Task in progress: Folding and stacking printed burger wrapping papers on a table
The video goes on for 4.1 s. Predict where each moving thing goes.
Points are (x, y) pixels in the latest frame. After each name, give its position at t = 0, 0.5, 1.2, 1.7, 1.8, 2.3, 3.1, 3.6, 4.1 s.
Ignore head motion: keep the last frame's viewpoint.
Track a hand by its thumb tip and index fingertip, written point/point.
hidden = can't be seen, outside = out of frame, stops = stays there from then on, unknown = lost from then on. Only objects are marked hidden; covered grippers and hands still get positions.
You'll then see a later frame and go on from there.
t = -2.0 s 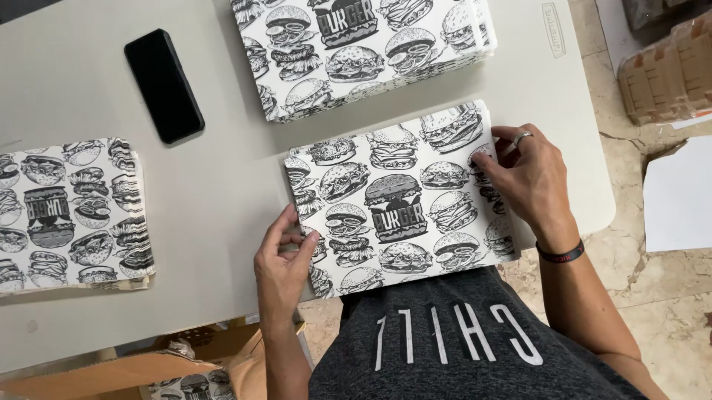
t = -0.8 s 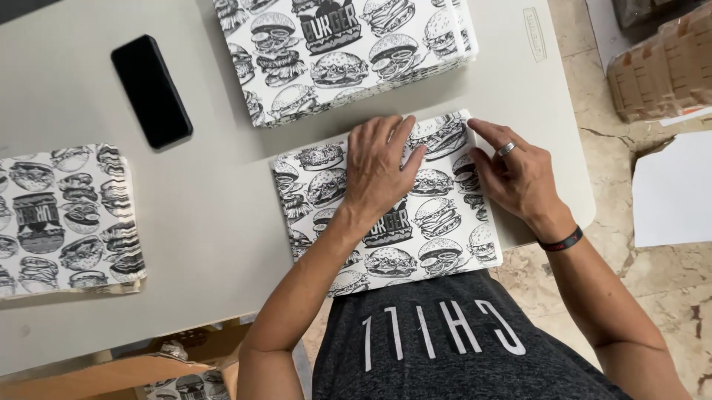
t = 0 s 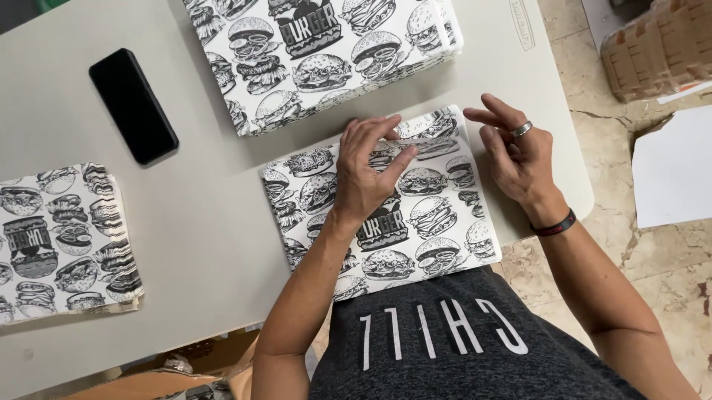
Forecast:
left hand: (415, 150)/(400, 118) (414, 151)/(412, 147) (407, 146)/(408, 119) (391, 152)/(403, 161) (388, 144)/(395, 171) (408, 149)/(397, 149) (384, 141)/(394, 171) (404, 144)/(393, 166) (401, 143)/(395, 154)
right hand: (486, 128)/(482, 97) (489, 132)/(467, 112) (455, 154)/(453, 155) (473, 145)/(455, 123) (467, 150)/(451, 126) (494, 140)/(469, 107) (466, 157)/(444, 150) (457, 150)/(435, 130) (473, 140)/(454, 118)

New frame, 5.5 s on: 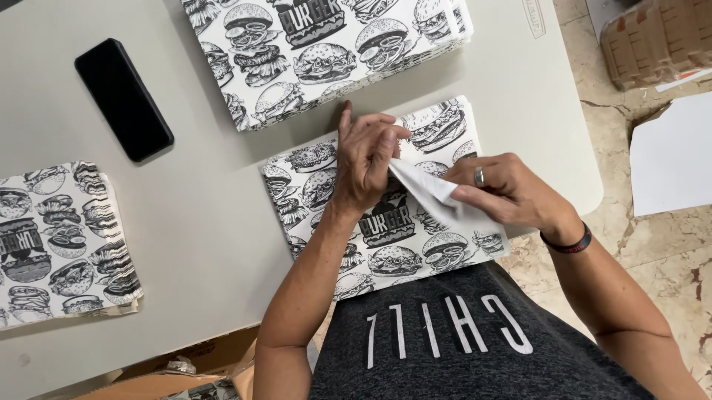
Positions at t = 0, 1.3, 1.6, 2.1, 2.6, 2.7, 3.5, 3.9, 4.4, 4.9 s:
left hand: (389, 134)/(405, 150) (404, 135)/(392, 163) (385, 131)/(392, 154) (401, 136)/(396, 162) (405, 136)/(401, 161) (406, 138)/(398, 159) (407, 135)/(395, 162) (406, 136)/(395, 129) (405, 136)/(395, 158) (404, 131)/(394, 160)
right hand: (452, 190)/(442, 201) (471, 140)/(452, 117) (475, 122)/(469, 97) (477, 122)/(471, 96) (465, 128)/(454, 105) (475, 123)/(464, 99) (461, 131)/(448, 113) (474, 116)/(468, 92) (465, 124)/(452, 103) (463, 124)/(451, 108)

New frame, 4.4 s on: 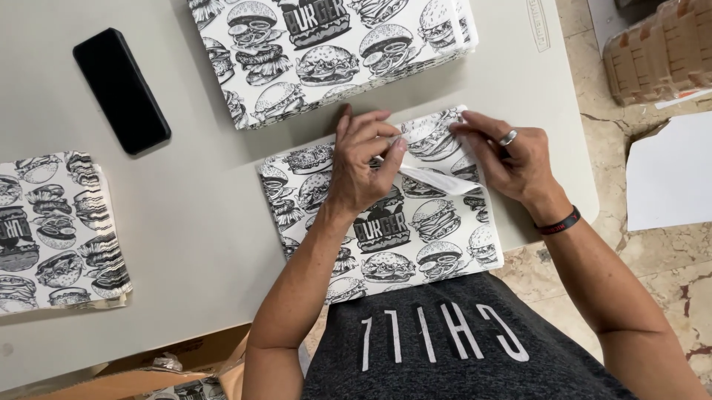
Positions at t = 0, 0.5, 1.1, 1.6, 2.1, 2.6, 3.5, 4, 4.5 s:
left hand: (405, 143)/(394, 165) (404, 138)/(393, 166) (407, 146)/(404, 139) (403, 139)/(392, 165) (401, 138)/(392, 163) (405, 140)/(389, 163) (419, 153)/(429, 137) (412, 177)/(407, 182) (419, 170)/(428, 136)
right hand: (465, 134)/(453, 113) (464, 135)/(452, 118) (478, 124)/(473, 101) (466, 134)/(454, 117) (471, 129)/(462, 107) (472, 136)/(470, 105) (454, 154)/(464, 157) (459, 153)/(461, 150) (455, 167)/(458, 167)

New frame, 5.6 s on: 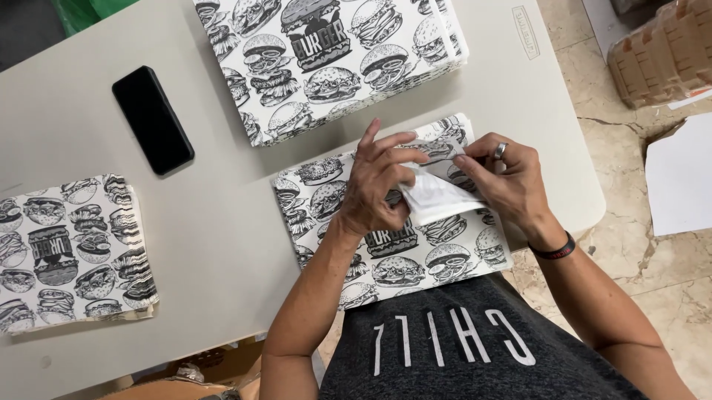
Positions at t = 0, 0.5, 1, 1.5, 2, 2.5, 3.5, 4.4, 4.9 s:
left hand: (417, 182)/(412, 187) (393, 166)/(407, 168) (412, 157)/(399, 176) (410, 155)/(402, 179) (400, 154)/(397, 177) (412, 155)/(393, 177) (405, 153)/(391, 181) (412, 154)/(397, 175) (405, 150)/(399, 153)
right hand: (459, 163)/(459, 162) (476, 150)/(457, 146) (461, 159)/(443, 140) (471, 144)/(454, 121) (478, 136)/(464, 116) (478, 136)/(469, 112) (471, 140)/(457, 121) (476, 136)/(461, 117) (481, 133)/(466, 114)

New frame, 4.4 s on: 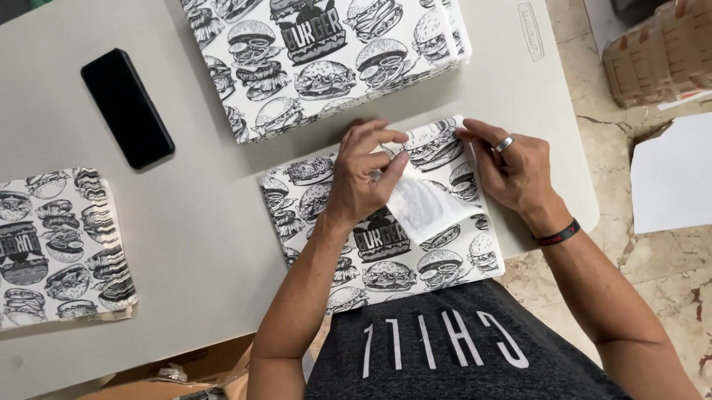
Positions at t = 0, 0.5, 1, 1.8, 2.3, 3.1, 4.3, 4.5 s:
left hand: (409, 157)/(392, 178) (403, 154)/(395, 156) (406, 155)/(386, 177) (408, 159)/(392, 177) (401, 155)/(392, 178) (409, 155)/(392, 176) (402, 154)/(390, 170) (406, 156)/(393, 178)

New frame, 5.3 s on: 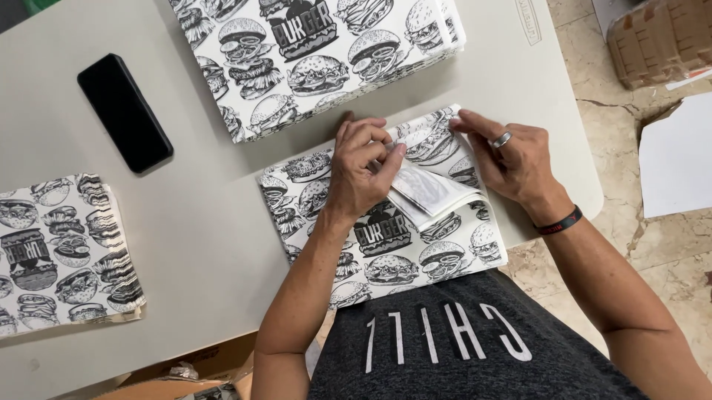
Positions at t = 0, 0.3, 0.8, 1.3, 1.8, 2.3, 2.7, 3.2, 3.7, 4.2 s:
left hand: (404, 149)/(384, 170) (404, 146)/(388, 167) (396, 142)/(400, 126) (404, 143)/(395, 169) (401, 147)/(392, 173) (406, 149)/(387, 171) stops
right hand: (470, 133)/(453, 112) (478, 128)/(466, 106) (448, 171)/(450, 176) (462, 146)/(443, 123) (474, 131)/(459, 107) (481, 124)/(474, 99) (471, 131)/(458, 109) (461, 143)/(446, 121) (479, 128)/(471, 104) (477, 129)/(467, 106)

